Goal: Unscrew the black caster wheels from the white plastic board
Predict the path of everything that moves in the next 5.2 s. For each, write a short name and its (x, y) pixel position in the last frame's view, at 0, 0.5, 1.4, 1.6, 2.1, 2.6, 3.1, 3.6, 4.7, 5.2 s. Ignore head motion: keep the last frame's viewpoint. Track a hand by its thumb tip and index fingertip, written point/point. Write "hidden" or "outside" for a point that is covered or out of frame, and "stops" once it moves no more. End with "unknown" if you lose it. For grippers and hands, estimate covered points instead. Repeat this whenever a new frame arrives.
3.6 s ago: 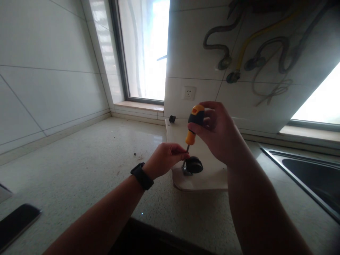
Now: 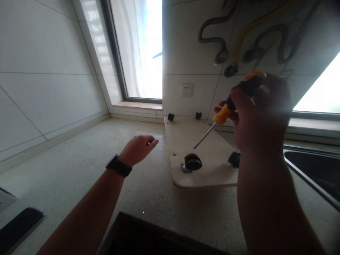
orange and black screwdriver: (228, 110) (222, 114) (212, 119) (203, 122) (181, 136) (185, 133) (186, 135) (186, 137) (182, 135) (183, 132)
black caster wheel: (192, 162) (193, 163) (182, 162) (174, 162) (168, 164) (171, 165) stops
left hand: (159, 141)/(155, 147) (191, 169)/(197, 154) (188, 169)/(189, 155) (179, 170)/(181, 156) (178, 154)/(180, 150) (181, 152)/(184, 152) (182, 151)/(184, 153) (183, 152)/(185, 153) (186, 150)/(178, 151) (185, 151)/(186, 152)
right hand: (231, 95)/(256, 79) (218, 101)/(235, 86) (206, 108)/(218, 90) (196, 113)/(208, 94) (176, 128)/(182, 110) (180, 124)/(188, 106) (178, 126)/(190, 110) (175, 125)/(199, 116) (175, 125)/(181, 108) (182, 123)/(181, 107)

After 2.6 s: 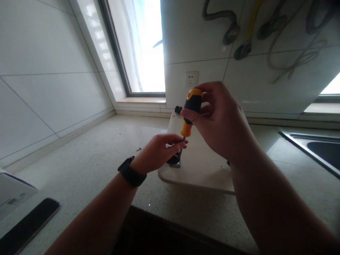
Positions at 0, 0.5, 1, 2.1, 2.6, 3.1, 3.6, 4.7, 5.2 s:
left hand: (185, 145)/(188, 145) (186, 144)/(188, 146) (187, 145)/(190, 146) (190, 143)/(182, 145) (189, 144)/(191, 145) (188, 143)/(182, 146) (190, 143)/(191, 146) (178, 155)/(179, 146) (186, 143)/(190, 141)
right hand: (182, 114)/(190, 93) (180, 116)/(193, 97) (176, 115)/(204, 103) (176, 114)/(183, 95) (184, 113)/(183, 94) (181, 110)/(183, 92) (182, 114)/(185, 93) (179, 114)/(186, 92) (185, 114)/(181, 89)

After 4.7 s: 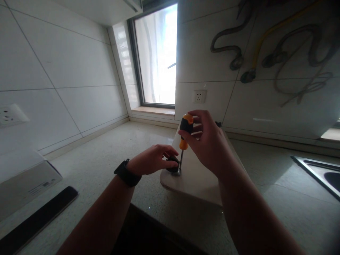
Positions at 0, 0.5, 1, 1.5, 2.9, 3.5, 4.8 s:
black caster wheel: (172, 165) (175, 172) stops
left hand: (178, 165)/(180, 157) (186, 156)/(189, 154) (188, 157)/(184, 158) (189, 159)/(191, 161) (191, 158)/(190, 159) (185, 158)/(191, 158) (188, 158)/(186, 158)
right hand: (181, 132)/(187, 117) (185, 133)/(184, 114) (181, 134)/(190, 110) (179, 138)/(185, 116) (182, 136)/(187, 118) (187, 136)/(191, 115) (186, 132)/(190, 115)

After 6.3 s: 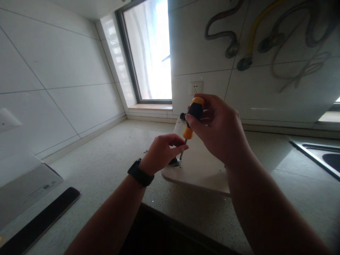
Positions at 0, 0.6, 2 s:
orange and black screwdriver: (189, 128) (191, 126) (201, 120)
left hand: (189, 147)/(187, 146) (188, 146)/(187, 144) (179, 163)/(180, 161)
right hand: (188, 118)/(192, 98) (190, 114)/(196, 94) (199, 109)/(206, 89)

